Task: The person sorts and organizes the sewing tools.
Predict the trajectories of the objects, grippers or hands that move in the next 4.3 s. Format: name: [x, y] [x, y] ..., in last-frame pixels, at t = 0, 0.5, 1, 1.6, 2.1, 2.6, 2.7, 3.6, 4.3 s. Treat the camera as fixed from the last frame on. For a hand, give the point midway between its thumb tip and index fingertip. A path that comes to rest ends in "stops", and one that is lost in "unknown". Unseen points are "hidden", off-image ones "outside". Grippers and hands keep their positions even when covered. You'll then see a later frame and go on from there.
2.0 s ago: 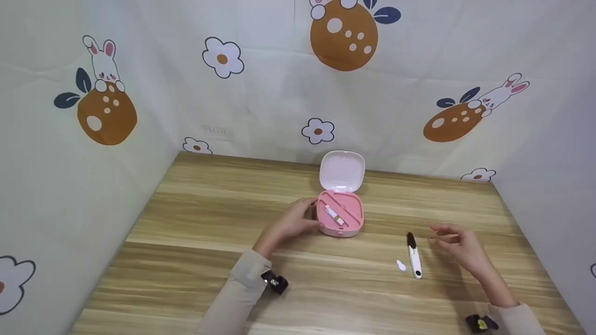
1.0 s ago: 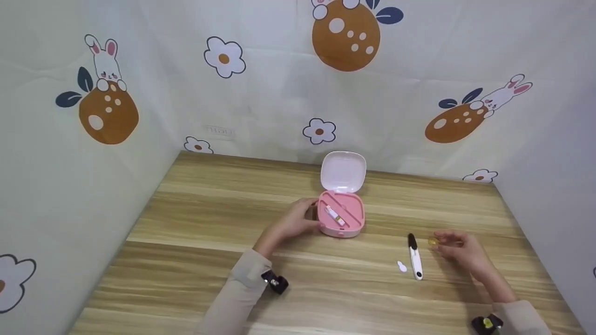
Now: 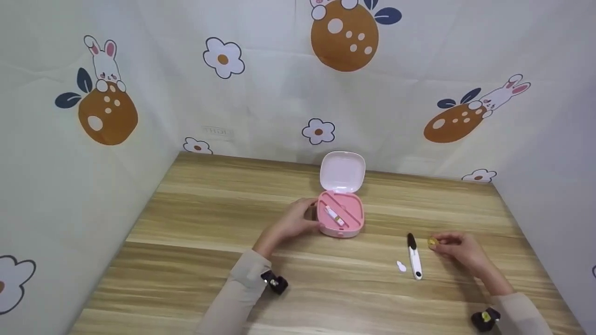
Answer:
gold thimble ring: [433, 242] [432, 241] [430, 232] [421, 224] [415, 221] [406, 216] [405, 215] [388, 210] [376, 207]
right hand: [428, 247] [429, 244] [428, 236] [417, 226] [411, 223] [402, 219] [401, 218] [384, 214] [372, 210]

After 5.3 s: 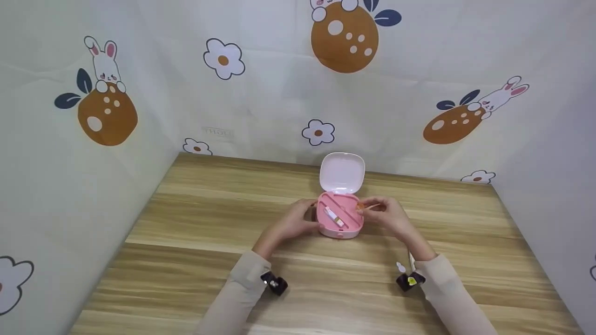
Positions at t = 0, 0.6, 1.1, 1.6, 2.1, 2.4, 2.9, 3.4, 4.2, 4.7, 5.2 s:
gold thimble ring: [359, 208] [351, 209] [342, 209] [334, 209] [330, 213] [329, 217] stops
right hand: [355, 211] [348, 212] [339, 213] [332, 214] [328, 217] [327, 220] [325, 222] [326, 221] [341, 218] [349, 219] [359, 222]

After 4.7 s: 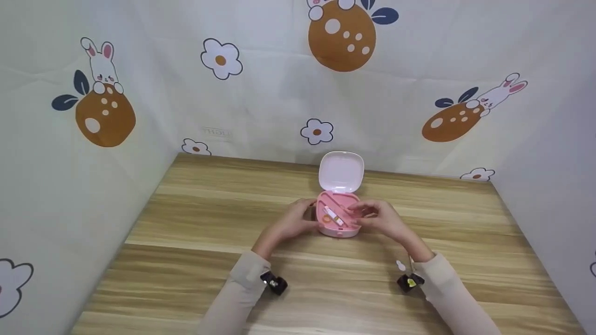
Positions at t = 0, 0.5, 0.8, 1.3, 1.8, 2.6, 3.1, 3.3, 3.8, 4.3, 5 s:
white thread snips with black cap: [412, 262] [412, 262] [412, 262] [412, 262] [412, 262] [412, 262] [413, 260] [413, 259] [415, 253] [412, 248] [414, 242]
right hand: [349, 218] [358, 221] [364, 221] [377, 225] [390, 230] [404, 241] [406, 246] [406, 248] [405, 245] stops

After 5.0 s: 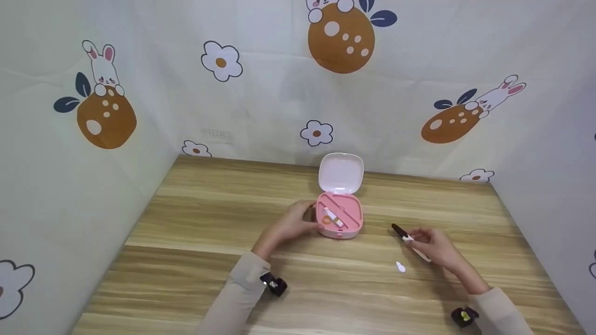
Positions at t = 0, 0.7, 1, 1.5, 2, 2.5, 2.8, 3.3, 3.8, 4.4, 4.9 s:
white thread snips with black cap: [411, 242] [404, 234] [399, 230] [390, 224] [379, 220] [372, 216] [370, 216] [364, 213] [356, 211] [347, 209] [343, 209]
right hand: [403, 242] [396, 233] [391, 228] [382, 223] [373, 218] [366, 216] [362, 215] [358, 212] [351, 210] [342, 208] [337, 209]

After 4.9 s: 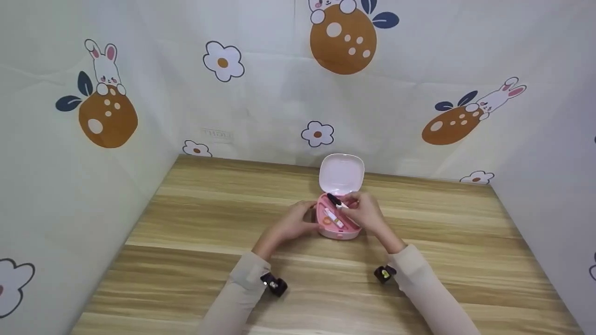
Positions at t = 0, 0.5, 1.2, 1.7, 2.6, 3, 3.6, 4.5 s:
right hand: [338, 210] [334, 211] [335, 211] [334, 214] [336, 213] [338, 214] [349, 217] [368, 227]

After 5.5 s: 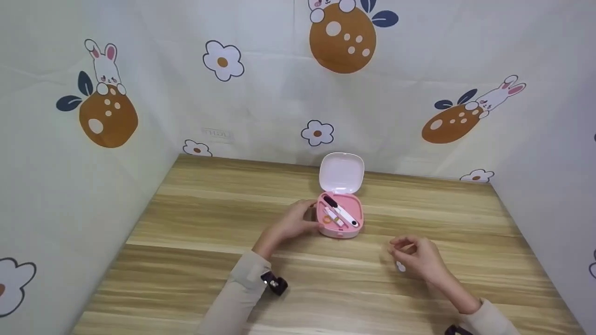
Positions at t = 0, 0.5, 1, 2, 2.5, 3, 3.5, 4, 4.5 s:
small white needle threader: [400, 267] [400, 267] [400, 265] [401, 262] [398, 256] [397, 245] [391, 234] [386, 223] [377, 216]
right hand: [387, 251] [390, 263] [394, 269] [395, 266] [392, 260] [392, 249] [389, 239] [384, 226] [375, 219]

